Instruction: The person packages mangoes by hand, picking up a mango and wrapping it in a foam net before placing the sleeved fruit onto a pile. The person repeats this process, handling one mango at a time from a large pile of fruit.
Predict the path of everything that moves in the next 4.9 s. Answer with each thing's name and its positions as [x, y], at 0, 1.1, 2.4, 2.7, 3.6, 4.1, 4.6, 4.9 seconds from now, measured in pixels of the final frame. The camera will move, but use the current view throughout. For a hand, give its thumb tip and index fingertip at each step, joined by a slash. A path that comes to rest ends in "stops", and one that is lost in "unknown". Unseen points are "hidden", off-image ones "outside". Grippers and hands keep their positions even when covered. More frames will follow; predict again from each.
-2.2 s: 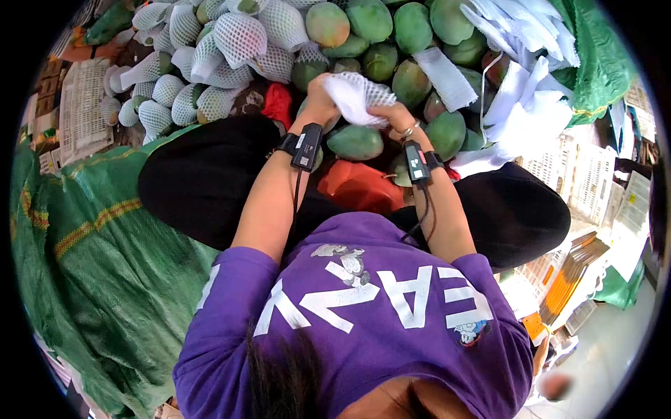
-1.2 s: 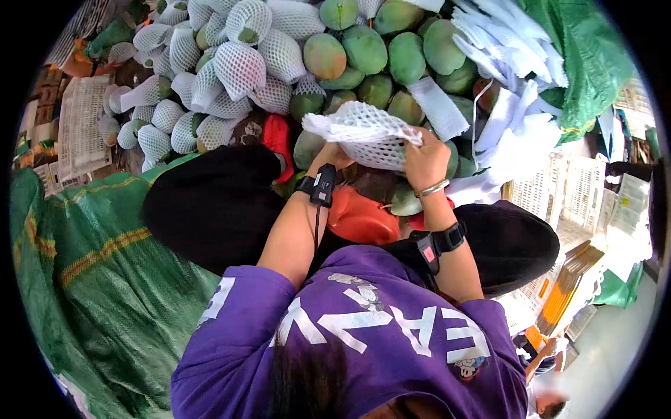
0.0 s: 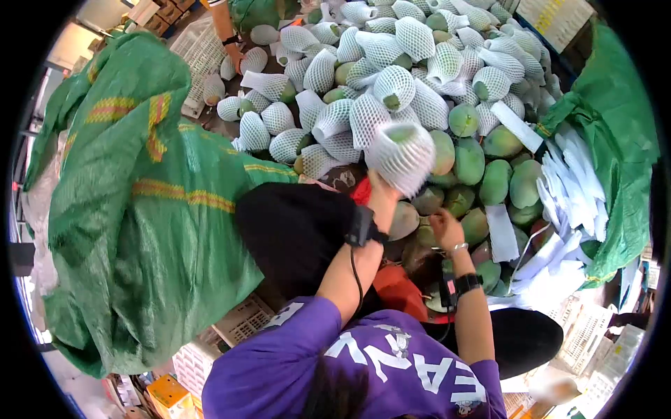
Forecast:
white foam net sleeve: [501, 233] [501, 233] [450, 268] [463, 259] [438, 251] [439, 242] [346, 86] [305, 68]
green mango: hidden [385, 253] hidden [441, 279] [440, 259] [444, 240] [348, 89] [305, 71]
left hand: [380, 153]/[397, 144] [413, 159]/[413, 165] [476, 254]/[484, 242] [450, 267]/[441, 263] [441, 237]/[446, 249] [458, 248]/[468, 245] [357, 97]/[358, 90] [330, 59]/[333, 54]
right hand: [433, 218]/[437, 211] [397, 258]/[391, 245] [477, 261]/[481, 248] [471, 256]/[471, 246] [468, 247]/[469, 250] [473, 239]/[468, 244] [533, 293]/[563, 279] [528, 289]/[548, 271]

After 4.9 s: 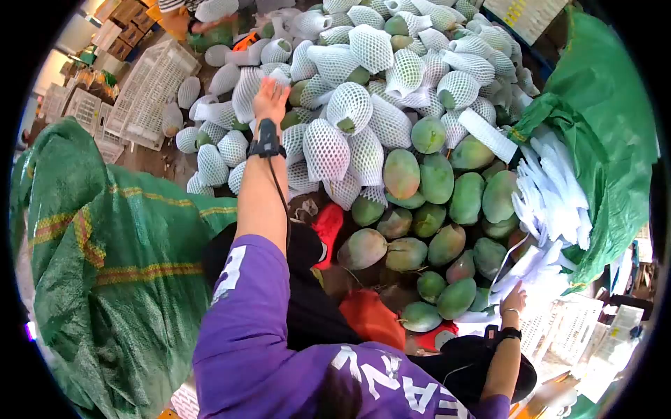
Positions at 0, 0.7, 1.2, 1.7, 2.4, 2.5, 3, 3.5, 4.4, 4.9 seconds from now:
white foam net sleeve: hidden [421, 298] [460, 242] [406, 246] [371, 244] [391, 240] [437, 240] [428, 230] [414, 246] [282, 98]
pinkish green mango: [362, 249] [362, 249] [362, 249] [362, 249] [372, 244] [389, 229] [437, 237] [427, 232] [417, 246] [283, 98]
left hand: [266, 85]/[269, 79] [444, 282]/[459, 266] [424, 222]/[431, 217] [378, 222]/[375, 218] [353, 231]/[360, 226] [375, 222]/[377, 208] [412, 217]/[410, 211] [398, 225]/[393, 227] [391, 216]/[412, 218] [276, 113]/[288, 102]
right hand: [505, 298]/[526, 278] [431, 292]/[430, 285] [467, 232]/[458, 220] [429, 248]/[435, 240] [395, 241]/[396, 235] [409, 248]/[414, 242] [464, 241]/[464, 236] [462, 215]/[463, 212] [447, 233]/[439, 227] [519, 259]/[544, 258]

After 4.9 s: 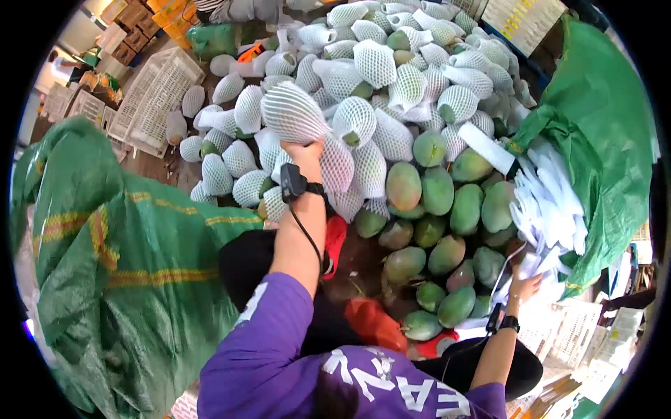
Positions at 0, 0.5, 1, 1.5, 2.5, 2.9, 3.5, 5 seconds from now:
white foam net sleeve: [294, 113] [272, 64] hidden hidden hidden hidden hidden hidden
pinkish green mango: [294, 113] [272, 66] hidden hidden hidden hidden hidden hidden
white foam net sleeve: hidden [499, 270] [419, 314] [461, 284] [426, 147] [430, 188] [437, 254] [423, 250]
round green mango: [429, 149] [429, 149] [429, 149] [429, 149] [429, 148] [436, 159] [440, 246] [423, 252]
left hand: [285, 128]/[297, 117] [398, 168]/[402, 160] [444, 305]/[460, 284] [443, 287]/[444, 276] [418, 141]/[428, 147] [403, 164]/[416, 154] [415, 239]/[429, 233] [409, 228]/[403, 226]
right hand: [517, 267]/[541, 265] [502, 271]/[520, 257] [435, 314]/[432, 310] [477, 265]/[469, 264] [434, 134]/[432, 134] [464, 176]/[458, 163] [467, 247]/[471, 236] [455, 240]/[458, 234]

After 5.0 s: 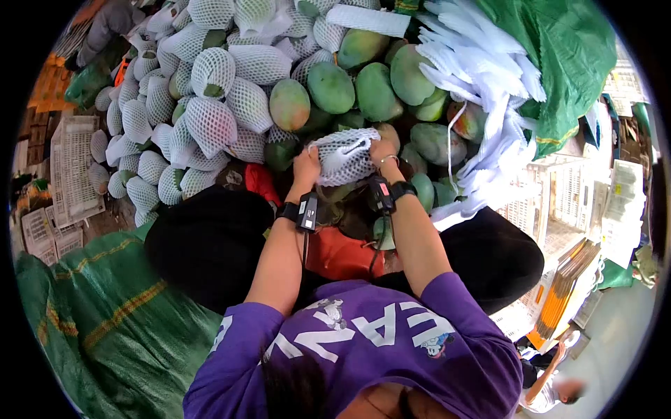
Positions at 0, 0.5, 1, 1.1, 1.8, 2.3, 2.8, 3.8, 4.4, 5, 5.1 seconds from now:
white foam net sleeve: [344, 156] [339, 158] [284, 135] [231, 114] [141, 86] [141, 86] [141, 86] [141, 86] [141, 86] hidden hidden
round green mango: [344, 159] [341, 159] [271, 131] [217, 112] [140, 89] [140, 89] [140, 89] [140, 89] [140, 89] hidden hidden
white foam net sleeve: hidden hidden hidden hidden [424, 157] [327, 202] [321, 216] [363, 149] [178, 96] [132, 99] [132, 99]
green mango: [421, 192] [421, 192] [421, 192] [421, 192] [421, 192] [421, 192] [421, 192] [370, 160] [180, 101] [134, 100] [134, 100]
white foam net sleeve: hidden hidden hidden hidden hidden [422, 172] [422, 172] hidden [398, 164] [341, 171] [328, 180]
left hand: [314, 142]/[310, 141] [309, 148]/[325, 144] [237, 140]/[250, 125] [205, 131]/[215, 115] [219, 81]/[220, 79] [336, 186]/[347, 157] [349, 197]/[343, 196] [349, 145]/[375, 149] [172, 111]/[176, 95] [225, 94]/[230, 70] [306, 140]/[312, 112]
right hand: [377, 131]/[378, 123] [364, 131]/[360, 137] [421, 159]/[427, 149] [481, 157]/[494, 152] [439, 171]/[444, 151] [338, 181]/[346, 164] [350, 202]/[348, 194] [400, 125]/[397, 124] [400, 180]/[408, 156] [347, 156]/[355, 116] [338, 159]/[342, 132]

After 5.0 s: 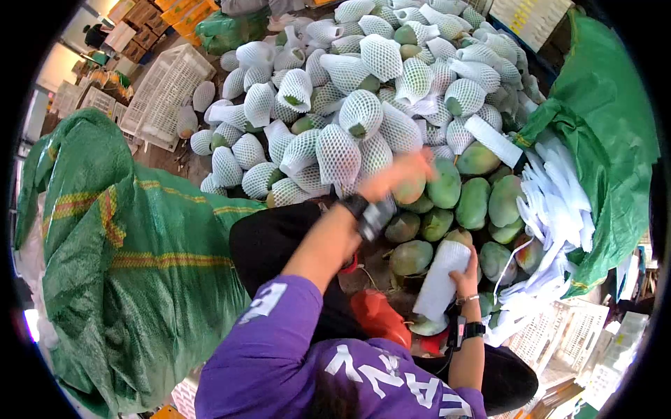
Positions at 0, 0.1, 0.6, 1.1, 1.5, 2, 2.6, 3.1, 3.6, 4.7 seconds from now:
white foam net sleeve: [441, 280] [435, 284] [457, 249] [396, 173] [418, 199] [384, 165] hidden hidden hidden hidden
orange-green mango: [409, 186] [409, 186] [409, 186] [400, 188] [423, 202] [384, 166] hidden hidden hidden hidden
white foam net sleeve: [493, 140] [493, 140] [493, 140] [493, 140] [493, 140] [493, 140] [479, 116] [427, 254] [442, 186] [444, 193]
left hand: [414, 180]/[423, 160] [443, 250]/[452, 228] [438, 243]/[439, 238] [386, 187]/[396, 186] [399, 188]/[418, 187] [362, 162]/[377, 151] [371, 105]/[376, 94] [453, 220]/[453, 212] [425, 181]/[428, 178] [420, 177]/[443, 179]
right hand: [454, 272]/[473, 245] [449, 273]/[459, 252] [456, 248]/[454, 242] [413, 151]/[418, 153] [448, 180]/[449, 180] [429, 207]/[433, 207] [485, 130]/[497, 107] [443, 236]/[436, 225] [468, 181]/[459, 179] [477, 177]/[470, 180]

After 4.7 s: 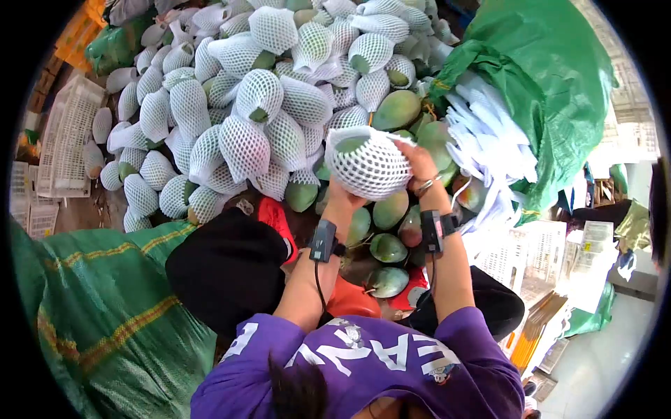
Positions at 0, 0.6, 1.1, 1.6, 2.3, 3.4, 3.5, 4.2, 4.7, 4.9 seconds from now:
white foam net sleeve: [367, 163] [204, 97] hidden hidden hidden hidden hidden hidden hidden hidden
green mango: [365, 160] [204, 100] hidden hidden hidden hidden hidden hidden hidden hidden
white foam net sleeve: hidden hidden [432, 173] [397, 253] [434, 155] [370, 198] [344, 197] [143, 92] hidden hidden
large green mango: [436, 145] [436, 145] [436, 145] [436, 145] [437, 150] [369, 200] [345, 193] [149, 94] hidden hidden
white foam net sleeve: hidden hidden hidden hidden hidden hidden hidden hidden [369, 232] [378, 255]
left hand: [337, 154]/[362, 149] [199, 118]/[218, 106] [276, 82]/[275, 75] [383, 243]/[374, 241] [421, 134]/[422, 123] [346, 189]/[364, 185] [321, 195]/[342, 187] [145, 107]/[149, 100] [386, 197]/[387, 150] [401, 217]/[402, 203]
right hand: [399, 140]/[393, 144] [448, 173]/[455, 161] [438, 172]/[447, 142] [406, 219]/[402, 213] [451, 162]/[452, 158] [403, 186]/[402, 186] [373, 182]/[373, 185] [454, 160]/[451, 141] [399, 195]/[407, 160] [402, 226]/[400, 202]

